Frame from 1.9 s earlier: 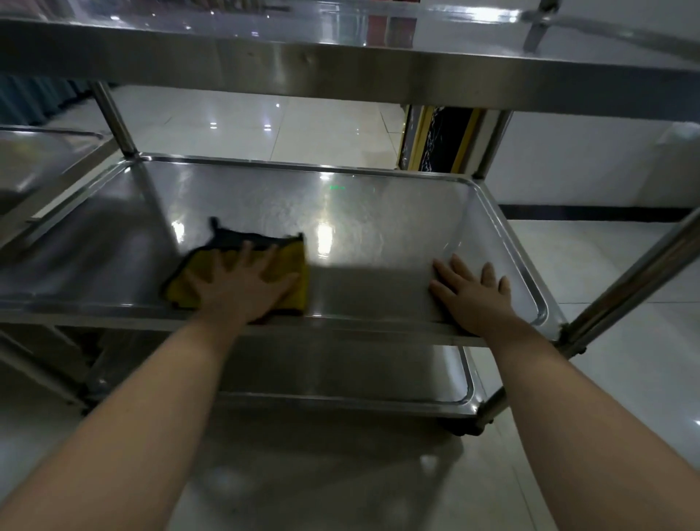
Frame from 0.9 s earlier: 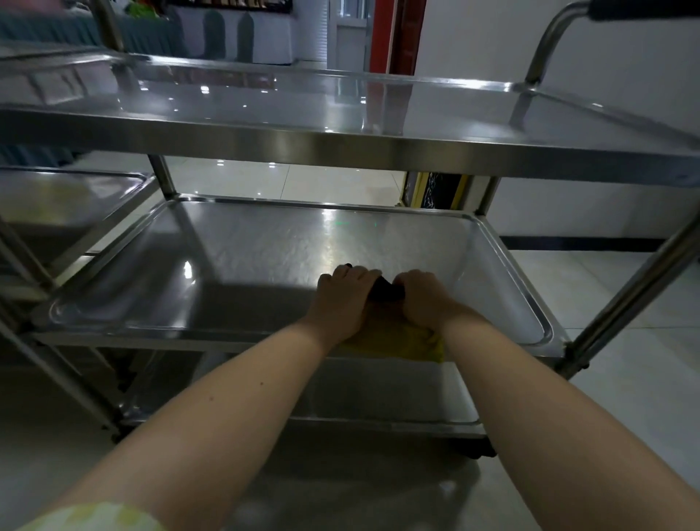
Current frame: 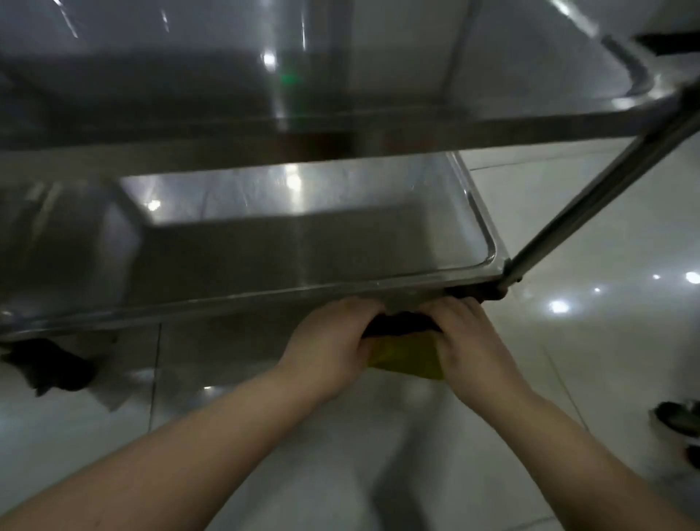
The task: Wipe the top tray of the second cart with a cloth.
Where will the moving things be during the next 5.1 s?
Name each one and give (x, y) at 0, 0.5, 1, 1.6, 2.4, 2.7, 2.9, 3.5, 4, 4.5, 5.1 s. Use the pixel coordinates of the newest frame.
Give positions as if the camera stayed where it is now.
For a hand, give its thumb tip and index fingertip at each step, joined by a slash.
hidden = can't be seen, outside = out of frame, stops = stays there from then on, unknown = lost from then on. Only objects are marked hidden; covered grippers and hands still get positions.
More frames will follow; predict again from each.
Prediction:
yellow cloth with black trim: (405, 344) (369, 275) (367, 192) (346, 183) (452, 222) (421, 238) (451, 239) (408, 246) (393, 215) (402, 215) (414, 246)
left hand: (378, 335)/(388, 317) (343, 224)/(335, 208) (312, 229)/(304, 205) (308, 228)/(297, 204) (316, 231)/(303, 207) (313, 236)/(301, 210) (318, 239)/(306, 215) (265, 255)/(264, 227) (261, 250)/(257, 223) (260, 251)/(252, 223) (270, 252)/(262, 225)
right hand: (427, 325)/(407, 314) (375, 247)/(375, 214) (333, 195)/(344, 170) (311, 187)/(322, 162) (418, 217)/(437, 193) (394, 243)/(401, 211) (412, 233)/(432, 207) (368, 249)/(388, 219) (359, 213)/(382, 191) (372, 221)/(387, 195) (377, 248)/(398, 219)

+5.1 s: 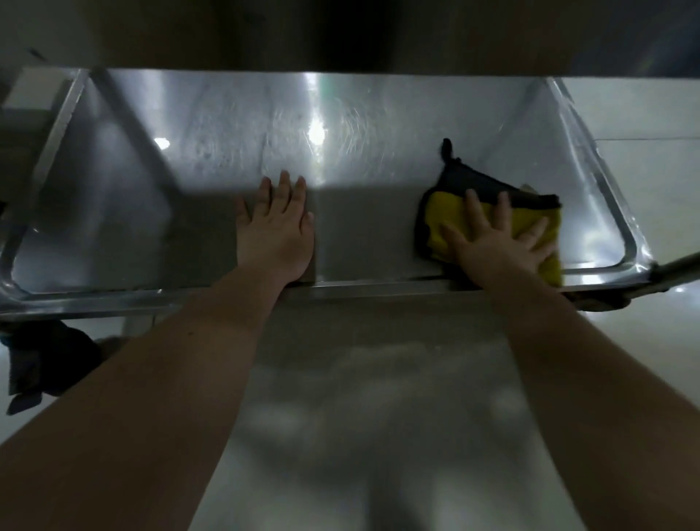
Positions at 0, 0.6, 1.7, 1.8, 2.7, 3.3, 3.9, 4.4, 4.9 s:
yellow cloth with black trim: (491, 227) (460, 233) (429, 175) (433, 177) (272, 244) (109, 257) (87, 248) (75, 252) (96, 269)
left hand: (305, 210)/(298, 173) (230, 222)/(230, 185) (216, 218)/(206, 179) (219, 219)/(207, 179) (189, 217)/(188, 183) (196, 249)/(180, 201) (173, 234)/(151, 191) (167, 249)/(152, 199) (181, 267)/(162, 215)
right hand: (442, 223)/(472, 189) (413, 237)/(440, 198) (385, 172)/(417, 149) (389, 168)/(426, 147) (216, 253)/(247, 207) (322, 243)/(336, 206) (314, 243)/(328, 208) (308, 244)/(323, 208) (307, 247)/(321, 214)

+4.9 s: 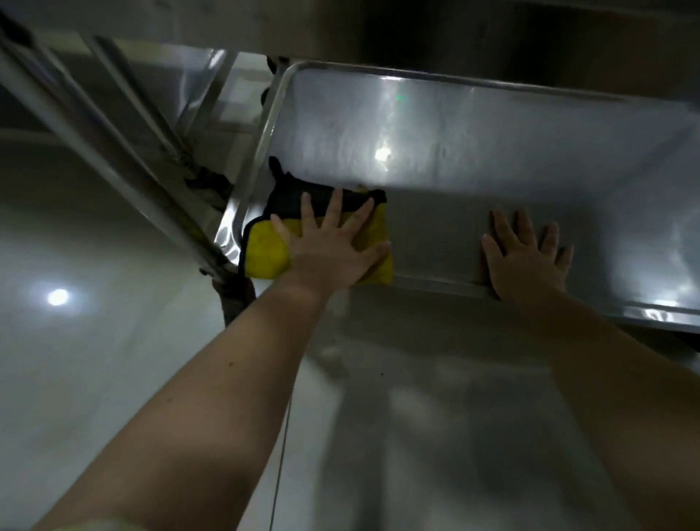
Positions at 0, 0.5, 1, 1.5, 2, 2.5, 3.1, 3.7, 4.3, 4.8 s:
yellow cloth with black trim: (318, 233) (305, 213) (304, 229) (323, 182) (321, 246) (399, 155) (370, 175) (354, 230) (458, 244) (502, 220)
left hand: (392, 241)/(373, 196) (374, 210)/(353, 166) (374, 231)/(357, 185) (388, 185)/(373, 147) (391, 252)/(373, 206) (464, 159)/(443, 127) (436, 167)/(410, 135) (423, 225)/(397, 185) (412, 197)/(411, 174) (433, 218)/(432, 189)
right hand: (487, 240)/(498, 213) (407, 216)/(416, 184) (412, 218)/(421, 185) (416, 216)/(426, 184) (500, 235)/(509, 208) (496, 230)/(505, 200) (487, 228)/(497, 199) (484, 230)/(492, 201) (415, 239)/(432, 198) (460, 209)/(476, 177)

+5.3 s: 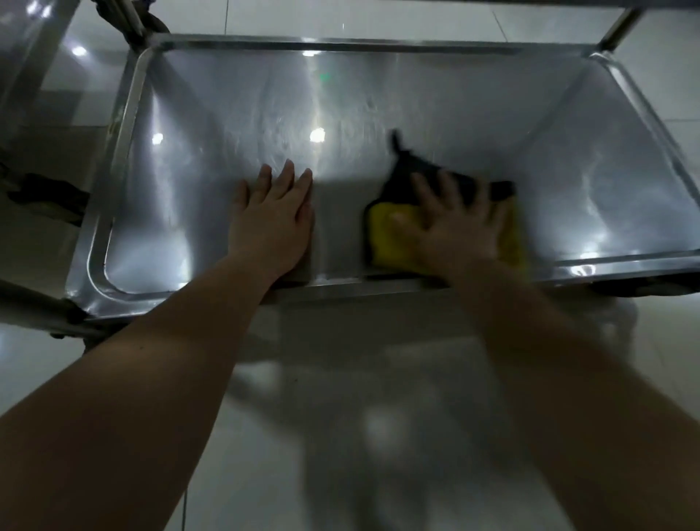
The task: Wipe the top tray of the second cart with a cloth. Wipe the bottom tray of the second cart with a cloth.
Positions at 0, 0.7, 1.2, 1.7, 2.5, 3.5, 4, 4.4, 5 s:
yellow cloth with black trim: (442, 224) (361, 260) (349, 267) (368, 265) (368, 386) hidden hidden hidden hidden
left hand: (308, 199)/(305, 167) (274, 201)/(282, 176) (314, 240)/(306, 231) (352, 216)/(356, 198) (277, 407)/(306, 373) unknown
right hand: (394, 213)/(421, 172) (306, 253)/(334, 204) (387, 237)/(386, 235) (384, 235)/(406, 216) (398, 403)/(406, 379) unknown

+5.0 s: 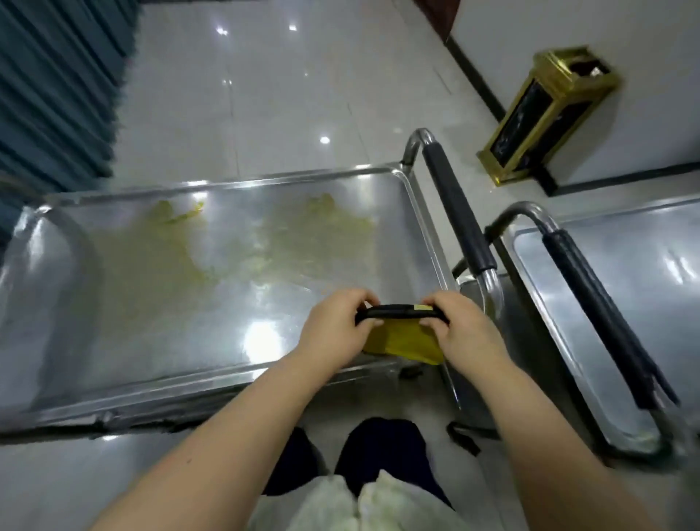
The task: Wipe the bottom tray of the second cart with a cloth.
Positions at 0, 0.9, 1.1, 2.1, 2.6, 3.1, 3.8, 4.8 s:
yellow cloth with black trim: (402, 332) (366, 206) (357, 183) (357, 273) (312, 229) (319, 290) (355, 177) (300, 229)
left hand: (378, 315)/(379, 305) (299, 247)/(292, 225) (299, 241)/(290, 220) (297, 236)/(292, 215) (245, 232)/(237, 212) (246, 222)/(238, 201) stops
right hand: (422, 318)/(419, 309) (345, 205)/(355, 181) (336, 182)/(345, 160) (336, 281)/(345, 251) (287, 238)/(297, 208) (294, 309)/(303, 275) (332, 181)/(348, 162) (269, 245)/(283, 217)

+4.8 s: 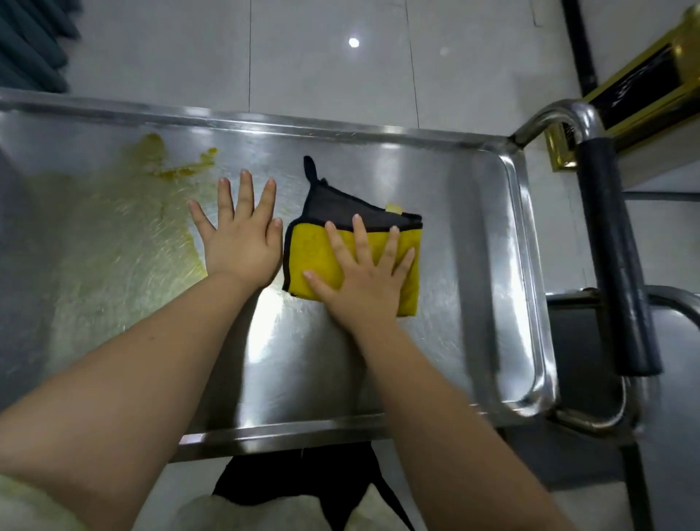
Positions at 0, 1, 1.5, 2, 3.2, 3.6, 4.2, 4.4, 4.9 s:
yellow cloth with black trim: (354, 252) (354, 295) (399, 321) (481, 339) (337, 340) (283, 188) (249, 156) (260, 320) (211, 144)
left hand: (273, 214)/(269, 177) (263, 288)/(265, 250) (276, 284)/(274, 246) (292, 285)/(285, 247) (158, 258)/(153, 221) (154, 251)/(143, 209) (157, 247)/(145, 207) (151, 253)/(141, 211) (148, 250)/(134, 209)
right hand: (306, 270)/(331, 224) (302, 316)/(317, 266) (344, 335)/(367, 285) (422, 337)/(451, 293) (281, 359)/(300, 304) (230, 210)/(251, 162) (189, 168)/(215, 125) (205, 356)/(219, 296) (145, 147)/(174, 105)

